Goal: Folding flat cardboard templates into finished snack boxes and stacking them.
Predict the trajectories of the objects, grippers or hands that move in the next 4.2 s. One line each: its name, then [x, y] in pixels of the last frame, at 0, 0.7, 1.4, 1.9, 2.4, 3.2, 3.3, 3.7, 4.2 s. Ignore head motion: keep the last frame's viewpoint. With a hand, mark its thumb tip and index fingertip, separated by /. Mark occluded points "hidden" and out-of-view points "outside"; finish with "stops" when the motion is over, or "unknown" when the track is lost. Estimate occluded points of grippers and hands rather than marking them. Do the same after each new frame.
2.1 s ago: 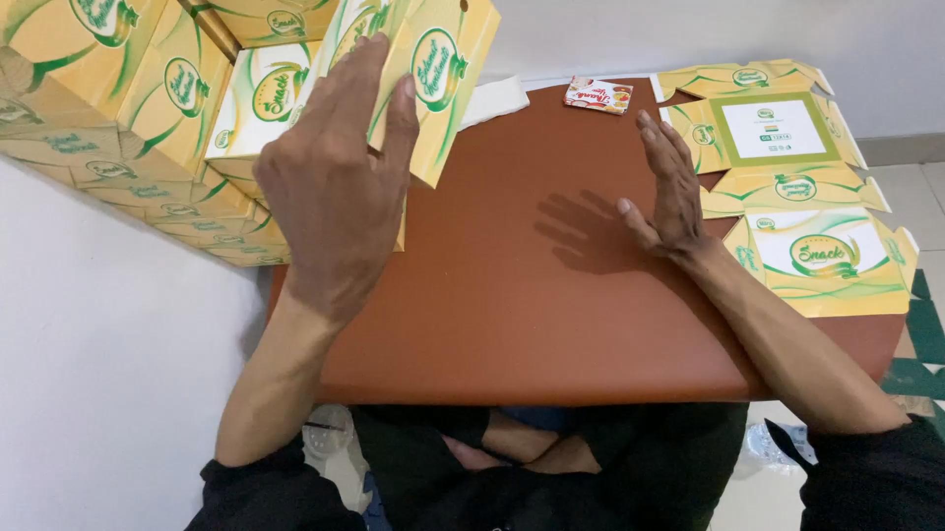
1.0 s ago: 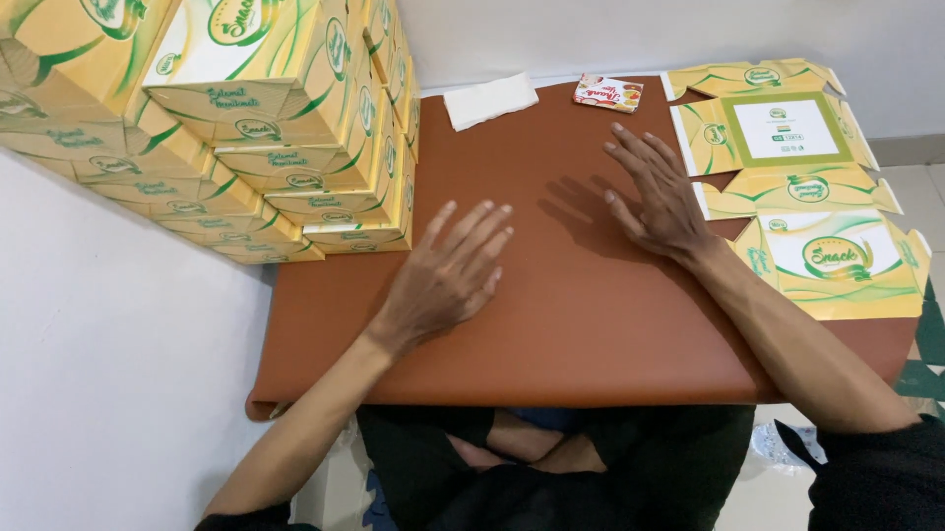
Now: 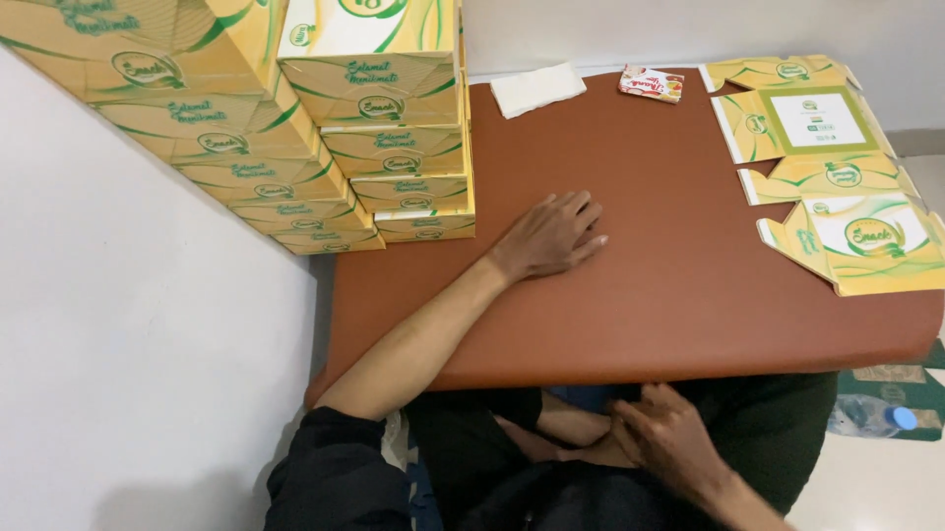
left hand: [602, 239]/[591, 219] [606, 241]/[589, 229] [606, 237]/[591, 225] [596, 238]/[583, 226] [598, 230]/[582, 225] [592, 230]/[580, 228] [590, 231]/[578, 228] [578, 241]/[561, 232] [581, 240]/[563, 233]
right hand: [624, 425]/[623, 421] [575, 518]/[568, 520] outside outside outside [696, 472]/[665, 477] [727, 459]/[693, 457] [808, 207]/[810, 189] [719, 161]/[761, 132]

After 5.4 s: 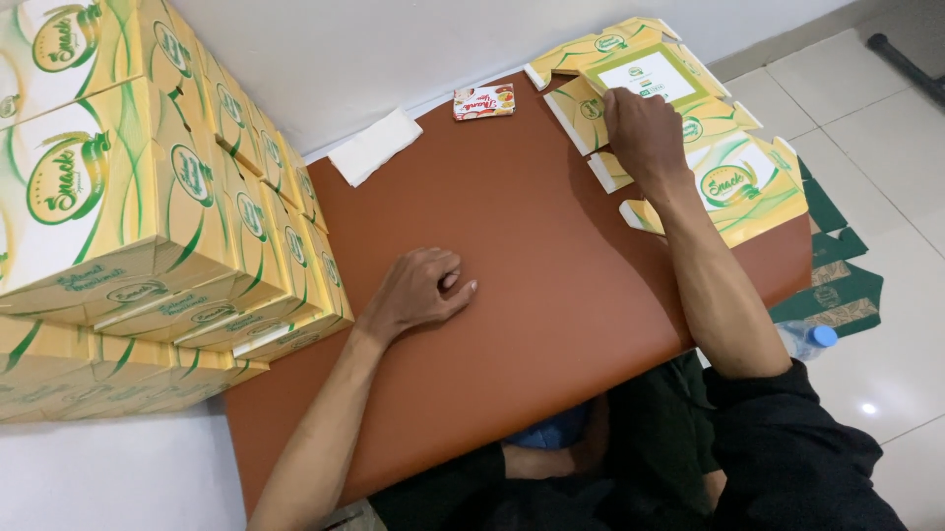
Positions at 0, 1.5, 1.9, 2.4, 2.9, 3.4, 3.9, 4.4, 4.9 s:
flat cardboard box template: [685, 130] [480, 208] [488, 262] [483, 245] [477, 254] [474, 257] [479, 259] [475, 254] [486, 243]
left hand: [468, 284]/[438, 287] [357, 245]/[325, 186] [401, 238]/[361, 188] [465, 268]/[452, 226] [491, 302]/[476, 227] [489, 302]/[476, 227] [479, 292]/[472, 238] [414, 285]/[456, 255] [411, 299]/[459, 255]
right hand: [612, 95]/[621, 119] [561, 122]/[549, 121] [532, 158]/[539, 121] [526, 146]/[520, 137] [558, 181]/[565, 166] [560, 322]/[544, 306] [548, 319]/[537, 317] [539, 330]/[543, 315] [535, 321]/[538, 307]

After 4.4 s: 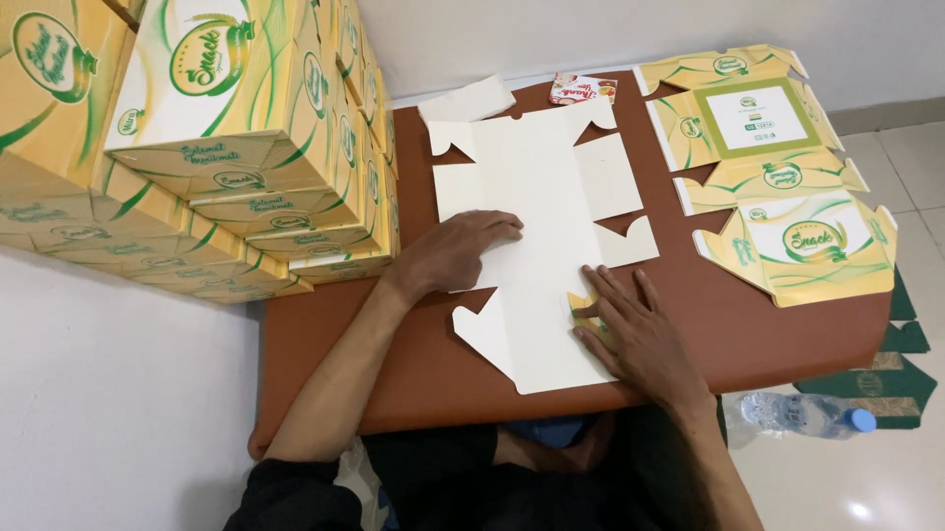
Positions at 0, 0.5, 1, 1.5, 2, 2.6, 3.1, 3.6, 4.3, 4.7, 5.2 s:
flat cardboard box template: [540, 239] [554, 231] [552, 234] [556, 233] [556, 233] [555, 234] [558, 233] [555, 229] stops
left hand: [470, 254]/[518, 237] [465, 266]/[521, 237] [496, 307]/[522, 249] [546, 324]/[575, 261] [542, 321]/[538, 294] [494, 309]/[511, 315] [533, 343]/[515, 309] [544, 358]/[524, 305] [517, 249]/[508, 250] [497, 218]/[483, 217] [526, 241]/[520, 219]
right hand: [581, 331]/[588, 318] [580, 321]/[585, 308] [591, 311]/[588, 309] [582, 320]/[572, 293] [600, 327]/[602, 276] [595, 387]/[609, 328] [578, 346]/[612, 301] [577, 339]/[607, 314] [602, 256]/[590, 252] [596, 255]/[591, 243] [587, 248]/[584, 230]

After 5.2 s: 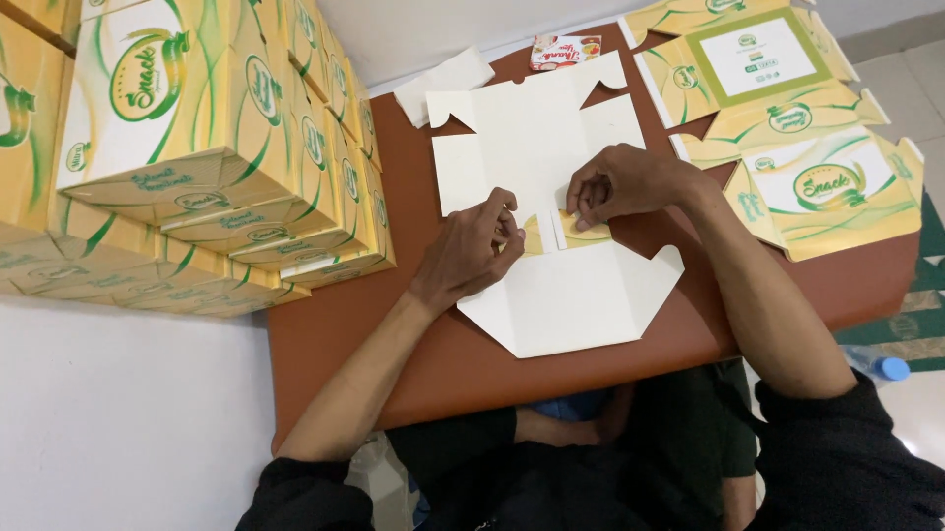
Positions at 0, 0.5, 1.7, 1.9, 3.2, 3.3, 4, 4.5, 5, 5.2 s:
flat cardboard box template: [546, 209] [547, 209] [552, 175] [545, 166] [532, 170] [530, 168] [527, 169] [526, 167] [527, 160] [533, 161]
left hand: [518, 233]/[511, 211] [541, 248]/[551, 217] [541, 263]/[546, 264] [529, 238]/[528, 236] [484, 197]/[479, 180] [491, 200]/[484, 173] [519, 217]/[498, 168] [501, 195]/[481, 159] [488, 194]/[439, 125] [471, 188]/[455, 142]
right hand: [585, 232]/[582, 213] [570, 218]/[567, 198] [688, 270]/[612, 233] [661, 240]/[620, 219] [585, 148]/[597, 131] [564, 155]/[592, 128] [528, 205]/[544, 132] [541, 184]/[558, 120] [572, 171]/[581, 71] [574, 143]/[601, 87]

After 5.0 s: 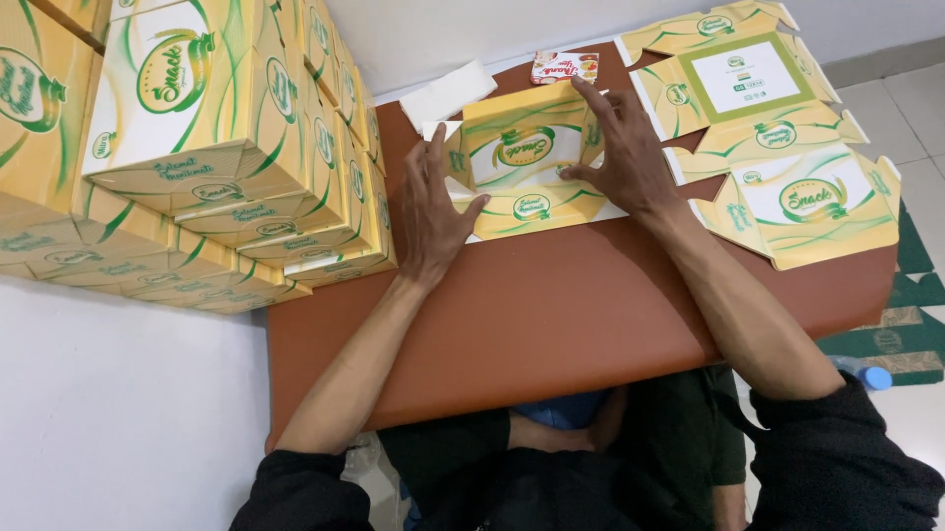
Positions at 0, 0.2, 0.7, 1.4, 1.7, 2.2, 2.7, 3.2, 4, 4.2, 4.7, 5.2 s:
flat cardboard box template: [524, 165] [530, 166] [525, 186] [541, 222] [553, 267] [552, 248] [532, 231] [534, 253] [543, 229] [543, 229] [537, 202] [535, 200]
left hand: [486, 198]/[441, 130] [470, 192]/[456, 146] [500, 221]/[504, 207] [514, 252]/[536, 221] [511, 285]/[539, 270] [532, 291]/[526, 256] [504, 232]/[509, 199] [478, 199]/[504, 187] [544, 318]/[549, 273] [540, 360]/[557, 273] [525, 287]/[533, 276] [491, 252]/[499, 233]
right hand: [567, 177]/[576, 82] [569, 150]/[596, 97] [569, 178]/[578, 193] [568, 189]/[570, 182] [554, 216]/[532, 196] [554, 222]/[544, 189] [572, 173]/[594, 179] [575, 193]/[572, 167] [596, 145]/[605, 150] [581, 179]/[594, 181] [615, 295]/[586, 263] [590, 251]/[592, 230]

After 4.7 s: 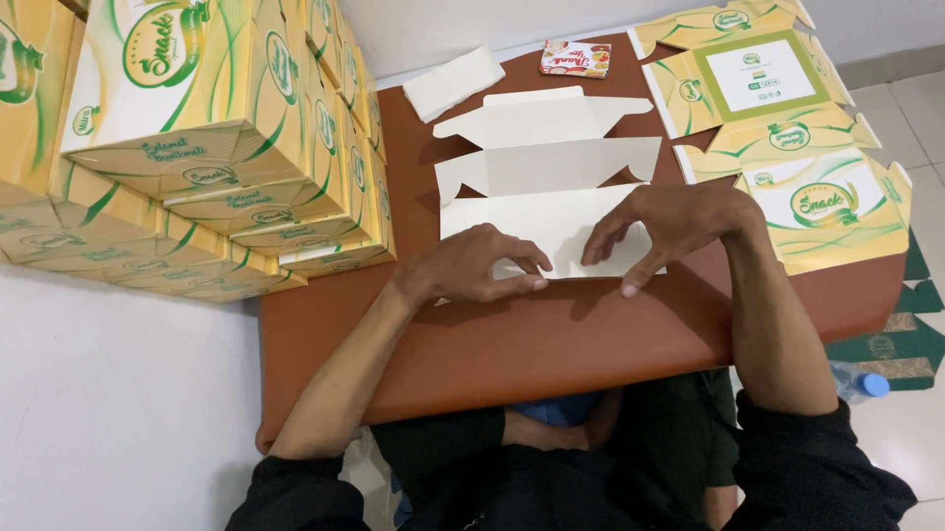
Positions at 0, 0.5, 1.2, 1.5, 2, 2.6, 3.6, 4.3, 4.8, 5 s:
flat cardboard box template: [546, 195] [543, 192] [542, 189] [543, 189] [539, 213] [538, 211] [542, 213] stops
left hand: [533, 284]/[540, 272] [497, 246]/[505, 226] [525, 284]/[522, 228] [526, 278]/[529, 224] [520, 315]/[525, 308] [491, 245]/[464, 280] [523, 255]/[507, 296] [510, 307]/[486, 308] [519, 277]/[520, 251] [521, 280]/[520, 253]
right hand: [624, 293]/[594, 259] [598, 246]/[601, 225] [583, 276]/[575, 237] [619, 255]/[601, 216] [646, 278]/[620, 261] [582, 311]/[578, 269] [585, 311]/[580, 275] [641, 258]/[640, 241] [619, 174]/[620, 163] [603, 164]/[590, 150]

